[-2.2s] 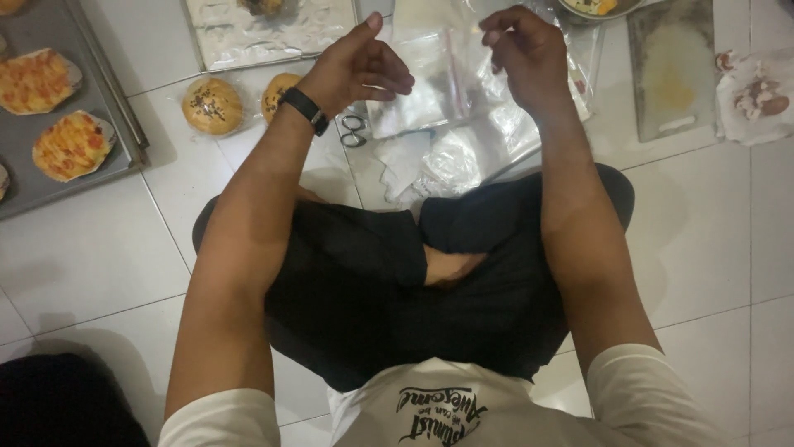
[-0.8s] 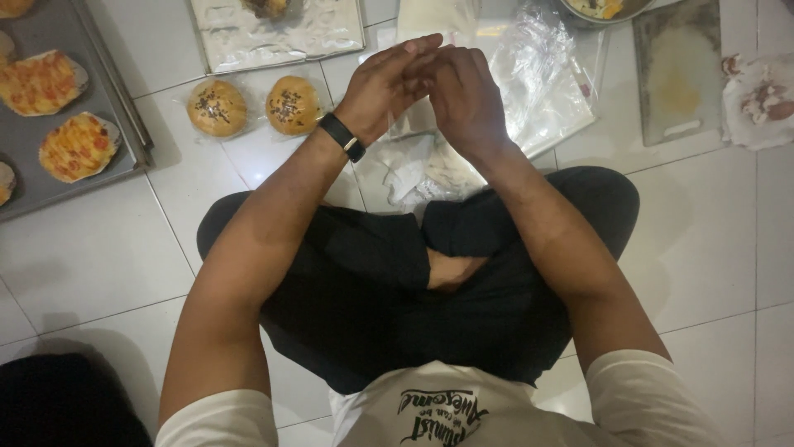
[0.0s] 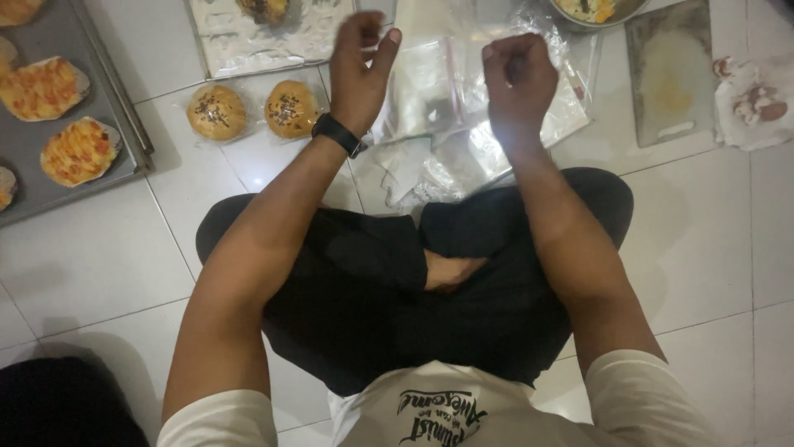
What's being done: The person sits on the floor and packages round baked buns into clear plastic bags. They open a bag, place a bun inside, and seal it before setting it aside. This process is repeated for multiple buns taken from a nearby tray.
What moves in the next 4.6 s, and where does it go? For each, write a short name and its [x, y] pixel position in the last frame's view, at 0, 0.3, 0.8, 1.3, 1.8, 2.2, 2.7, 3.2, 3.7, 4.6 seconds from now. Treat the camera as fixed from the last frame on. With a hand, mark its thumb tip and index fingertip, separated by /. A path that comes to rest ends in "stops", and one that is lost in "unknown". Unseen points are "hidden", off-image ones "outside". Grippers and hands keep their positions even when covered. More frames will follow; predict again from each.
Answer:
clear plastic bag: [440, 75] [410, 111] [406, 111] [412, 109] [433, 94] [444, 102] [426, 108] [406, 111] [410, 103] [412, 108]
left hand: [398, 37]/[384, 19] [424, 66]/[436, 54] [414, 77]/[421, 100] [417, 81]/[433, 96] [427, 101]/[430, 72] [441, 100]/[445, 66] [424, 73]/[441, 86] [414, 77]/[421, 89] [415, 71]/[433, 88] [415, 81]/[420, 69]
right hand: [487, 52]/[492, 55] [410, 113]/[408, 107] [421, 96]/[420, 90] [428, 95]/[428, 93] [437, 83]/[434, 88] [449, 79]/[447, 92] [437, 87]/[436, 86] [425, 87]/[419, 85] [429, 111]/[433, 121] [412, 114]/[423, 122]

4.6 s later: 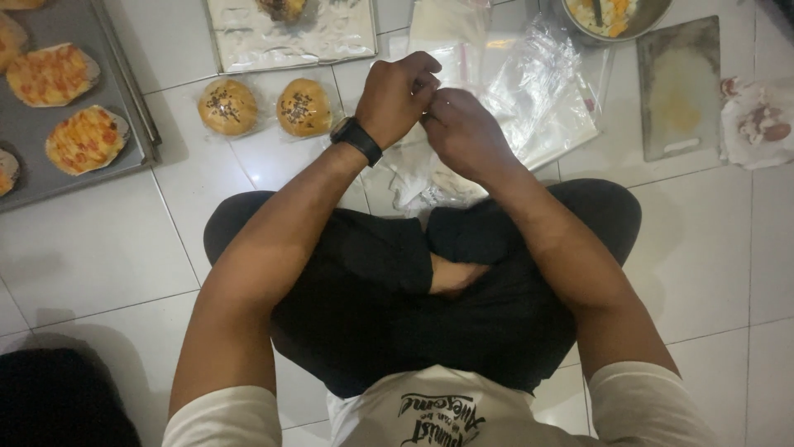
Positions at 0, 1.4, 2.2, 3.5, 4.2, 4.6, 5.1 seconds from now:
clear plastic bag: [428, 109] [446, 94] [367, 39] outside [348, 26] [305, 3] outside
left hand: [433, 83]/[439, 71] [477, 133]/[490, 129] outside outside outside outside outside
right hand: [428, 116]/[438, 124] [434, 116]/[417, 80] [363, 59]/[344, 20] outside [314, 69]/[291, 1] [298, 56]/outside outside

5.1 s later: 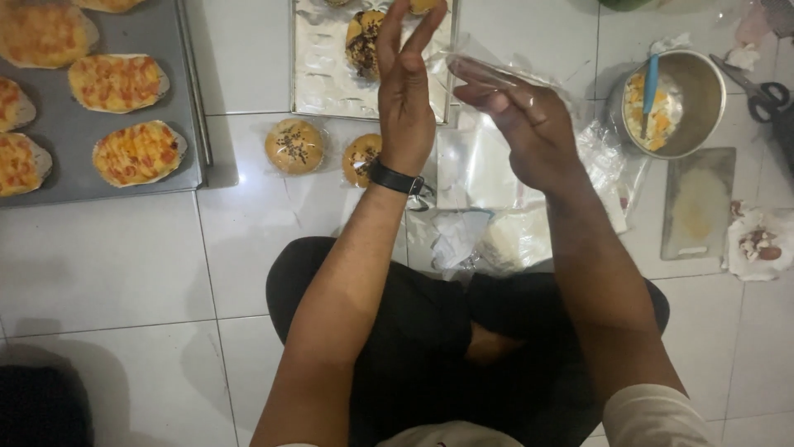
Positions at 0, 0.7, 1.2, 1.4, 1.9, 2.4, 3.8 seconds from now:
clear plastic bag: [502, 84] [514, 105] [499, 104] [473, 110] [516, 100] [450, 91] [386, 49]
round baked bun with dark topping: [423, 5] [423, 5] [423, 5] [423, 5] [423, 5] [423, 5] outside
left hand: [410, 62]/[440, 15] [485, 92]/[475, 61] [445, 69]/[436, 21] [410, 62]/[451, 49] [432, 59]/[451, 54] [427, 63]/[433, 40] [315, 36]/[329, 19]
right hand: [490, 99]/[461, 77] [538, 107]/[508, 116] [503, 136]/[476, 98] [487, 146]/[456, 126] [533, 142]/[497, 92] [449, 144]/[429, 115] outside

